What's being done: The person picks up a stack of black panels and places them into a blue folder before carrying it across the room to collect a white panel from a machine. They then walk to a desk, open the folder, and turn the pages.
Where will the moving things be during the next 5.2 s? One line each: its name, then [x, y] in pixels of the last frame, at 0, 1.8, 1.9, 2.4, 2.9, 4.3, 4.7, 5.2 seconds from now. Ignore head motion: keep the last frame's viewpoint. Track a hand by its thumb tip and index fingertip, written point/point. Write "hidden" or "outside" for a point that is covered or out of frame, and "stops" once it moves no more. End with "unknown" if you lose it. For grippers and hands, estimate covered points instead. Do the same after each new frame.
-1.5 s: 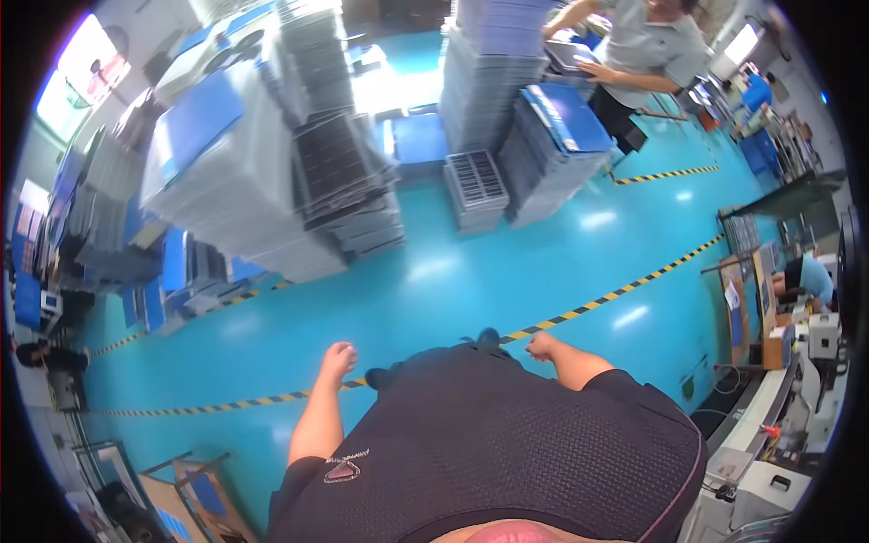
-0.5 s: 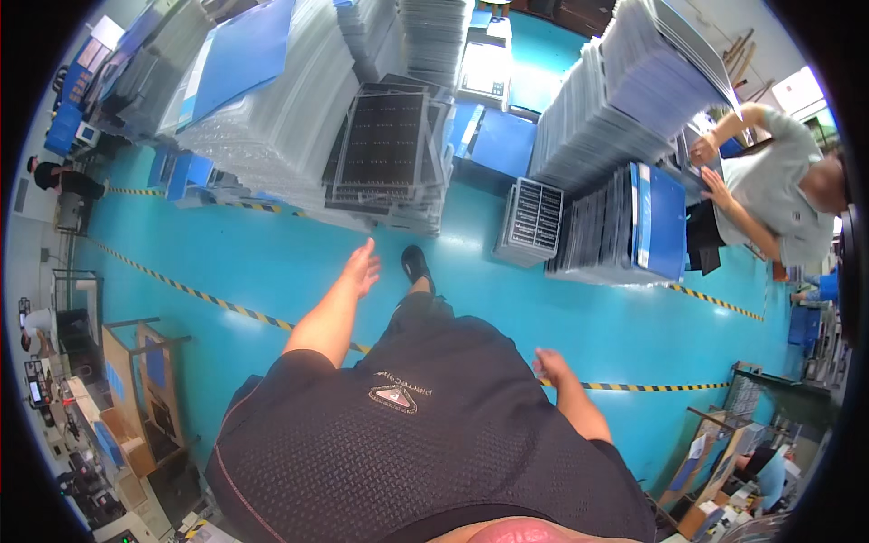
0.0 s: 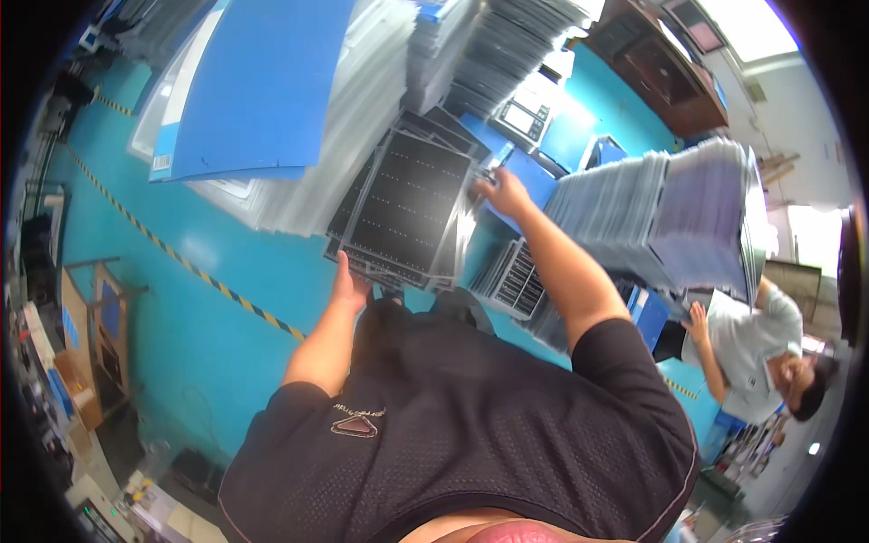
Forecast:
stack of black panels: [410, 206] [415, 220] [413, 229] [425, 265] [460, 292] [665, 363] [671, 358] [663, 354]
left hand: [338, 251]/[360, 251] [355, 253]/[367, 253] [356, 256]/[367, 256] [360, 273]/[371, 269] [376, 285]/[394, 281] [644, 334]/[642, 319] [643, 348]/[636, 328] [645, 341]/[640, 321]
right hand: [477, 183]/[497, 168] [487, 173]/[490, 173] [496, 195]/[498, 193] [505, 260]/[510, 245] [538, 314]/[533, 297] [671, 383]/[668, 369] [677, 367]/[673, 353] [666, 365]/[663, 351]

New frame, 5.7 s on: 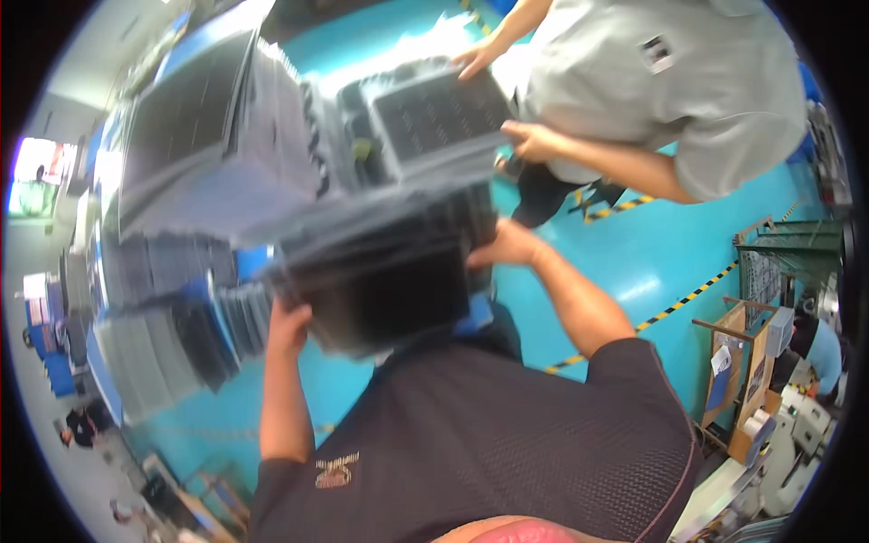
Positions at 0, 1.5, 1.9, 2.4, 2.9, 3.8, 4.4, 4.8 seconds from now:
stack of black panels: [383, 278] [408, 283] [404, 276] [415, 308] [403, 309] [365, 299] [360, 287] [400, 319]
left hand: [311, 307]/[300, 277] [332, 323]/[312, 295] [324, 308]/[302, 281] [341, 332]/[313, 294] [326, 328]/[301, 289] [339, 317]/[298, 271] [338, 320]/[292, 269] [401, 344]/[384, 267]
right hand: [475, 258]/[473, 244] [491, 297]/[492, 283] [494, 283]/[491, 263] [514, 310]/[487, 277] [503, 272]/[488, 278] [420, 328]/[390, 273] [421, 310]/[399, 259] [416, 320]/[411, 271]

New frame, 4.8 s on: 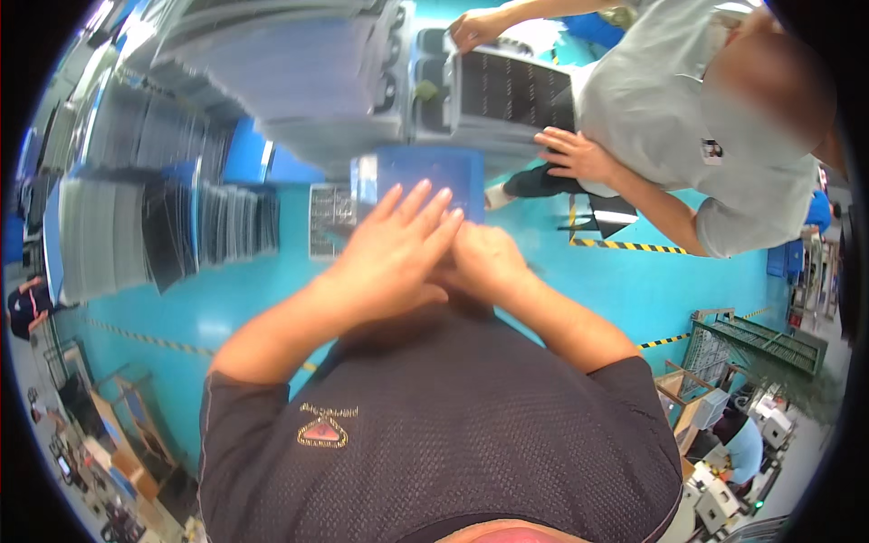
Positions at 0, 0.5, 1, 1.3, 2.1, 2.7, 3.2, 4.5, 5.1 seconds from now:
stack of black panels: [434, 265] [438, 244] [422, 238] [430, 219] [441, 207] [422, 206] [440, 207] [433, 222] [419, 220]
left hand: [435, 289]/[452, 208] [409, 266]/[434, 205] [397, 247]/[414, 215] [397, 236]/[414, 196] [411, 239]/[419, 181] [304, 197]/[313, 166] [348, 218]/[342, 173] [353, 231]/[350, 178] [336, 221]/[324, 168]
right hand: [440, 272]/[451, 224] [442, 277]/[453, 215] [448, 267]/[451, 224] [459, 247]/[456, 204] [439, 239]/[461, 176] [441, 222]/[463, 172] [443, 236]/[473, 179] [560, 215]/[521, 190] [538, 218]/[509, 188]

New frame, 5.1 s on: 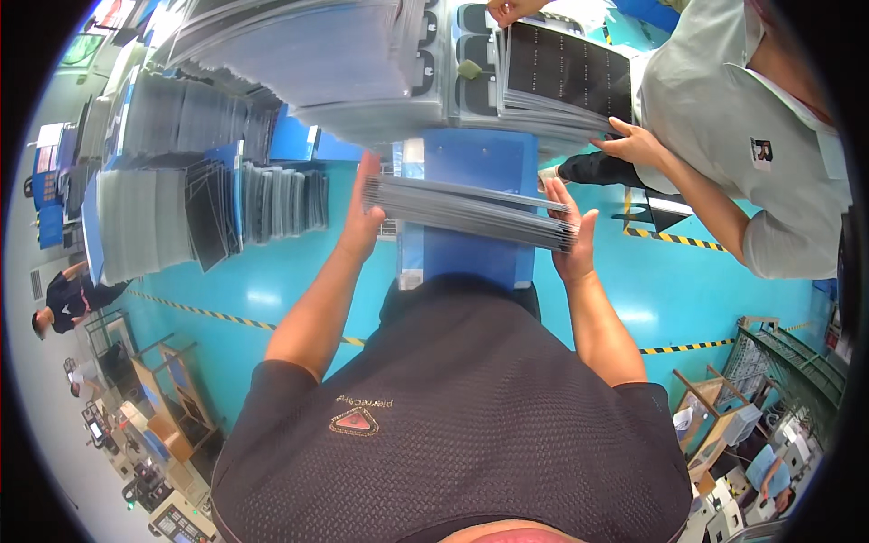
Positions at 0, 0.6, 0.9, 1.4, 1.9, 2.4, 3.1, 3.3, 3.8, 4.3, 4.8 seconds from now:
left hand: [377, 214]/[367, 154] [368, 221]/[371, 155] [382, 223]/[377, 160] [404, 215]/[390, 162] [419, 233]/[392, 175] [390, 206]/[382, 174] [395, 202]/[390, 175] [393, 203]/[387, 175] [404, 235]/[387, 179] [406, 227]/[393, 186] [421, 222]/[405, 178]
right hand: [595, 216]/[566, 183] [590, 209]/[550, 184] [589, 207]/[555, 181] [598, 220]/[561, 189] [602, 218]/[558, 192] [601, 223]/[563, 192] [576, 217]/[573, 196] [575, 218]/[573, 197] [579, 243]/[575, 197] [515, 245]/[546, 205] [538, 239]/[550, 215]

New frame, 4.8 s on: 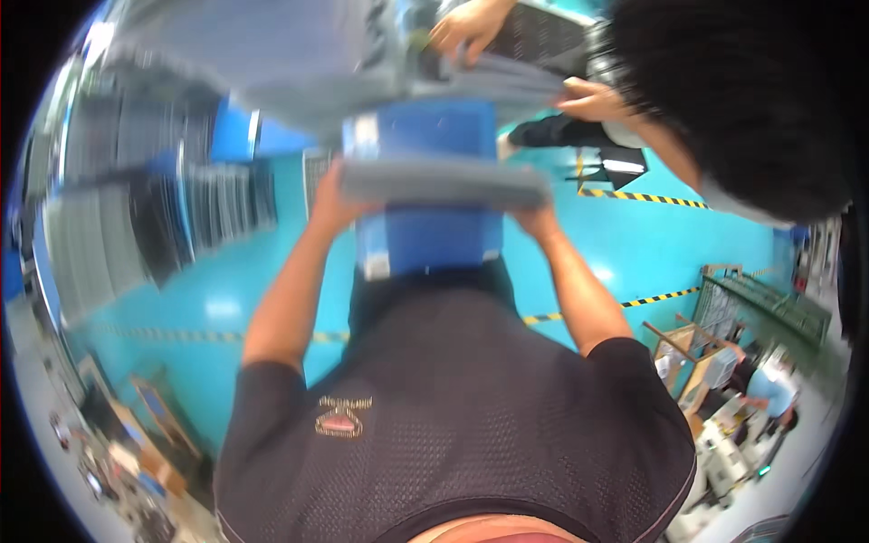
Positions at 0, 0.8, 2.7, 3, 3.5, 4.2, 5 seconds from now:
stack of black panels: [441, 186] [403, 206] [53, 287] stops
stack of black panels: [159, 227] [159, 227] [197, 219] [195, 214] [197, 219] [207, 235] [348, 169]
left hand: [379, 201]/[355, 158] [352, 204]/[353, 194] [165, 264]/[174, 264] [162, 257]/[173, 262] [162, 260]/[183, 250] [165, 271]/[182, 265] [245, 213]/[246, 183]
right hand: [501, 201]/[511, 175] [469, 207]/[471, 187] [173, 210]/[202, 194] [167, 214]/[196, 197] [144, 181]/[159, 155] [166, 217]/[176, 198] [384, 216]/[414, 182]

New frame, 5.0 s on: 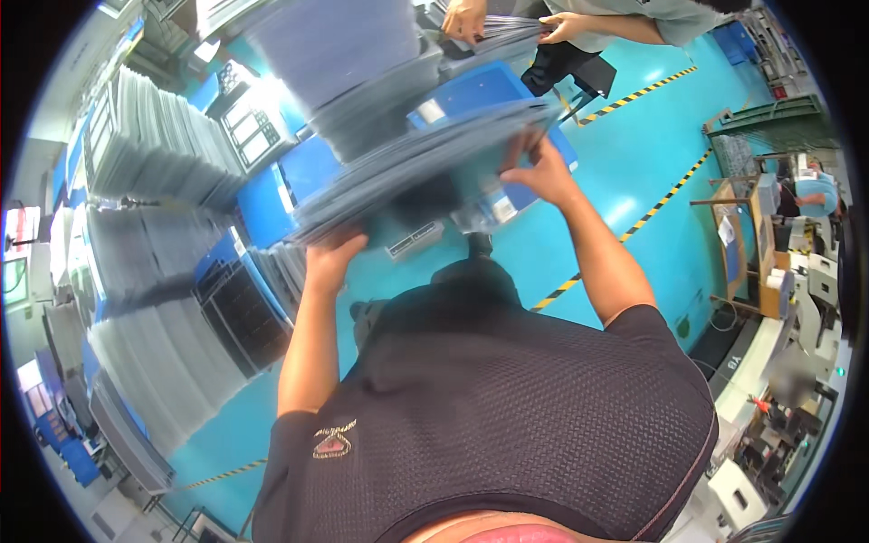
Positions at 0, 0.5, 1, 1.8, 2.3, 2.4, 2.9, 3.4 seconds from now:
stack of black panels: [424, 176] [517, 121] [538, 106] [538, 92] [533, 102] [524, 103] stops
left hand: [358, 244]/[344, 216] [469, 155]/[431, 112] [502, 121]/[444, 90] [520, 137]/[515, 81] [478, 124]/[424, 96] [473, 127]/[419, 107] [481, 145]/[442, 107] [480, 140]/[453, 123]
right hand: [500, 176]/[506, 139] [566, 123]/[568, 82] [600, 75]/[577, 70] [578, 69]/[579, 59] [575, 76]/[587, 64] [578, 75]/[584, 66] [563, 118]/[565, 85] [556, 118]/[558, 100]

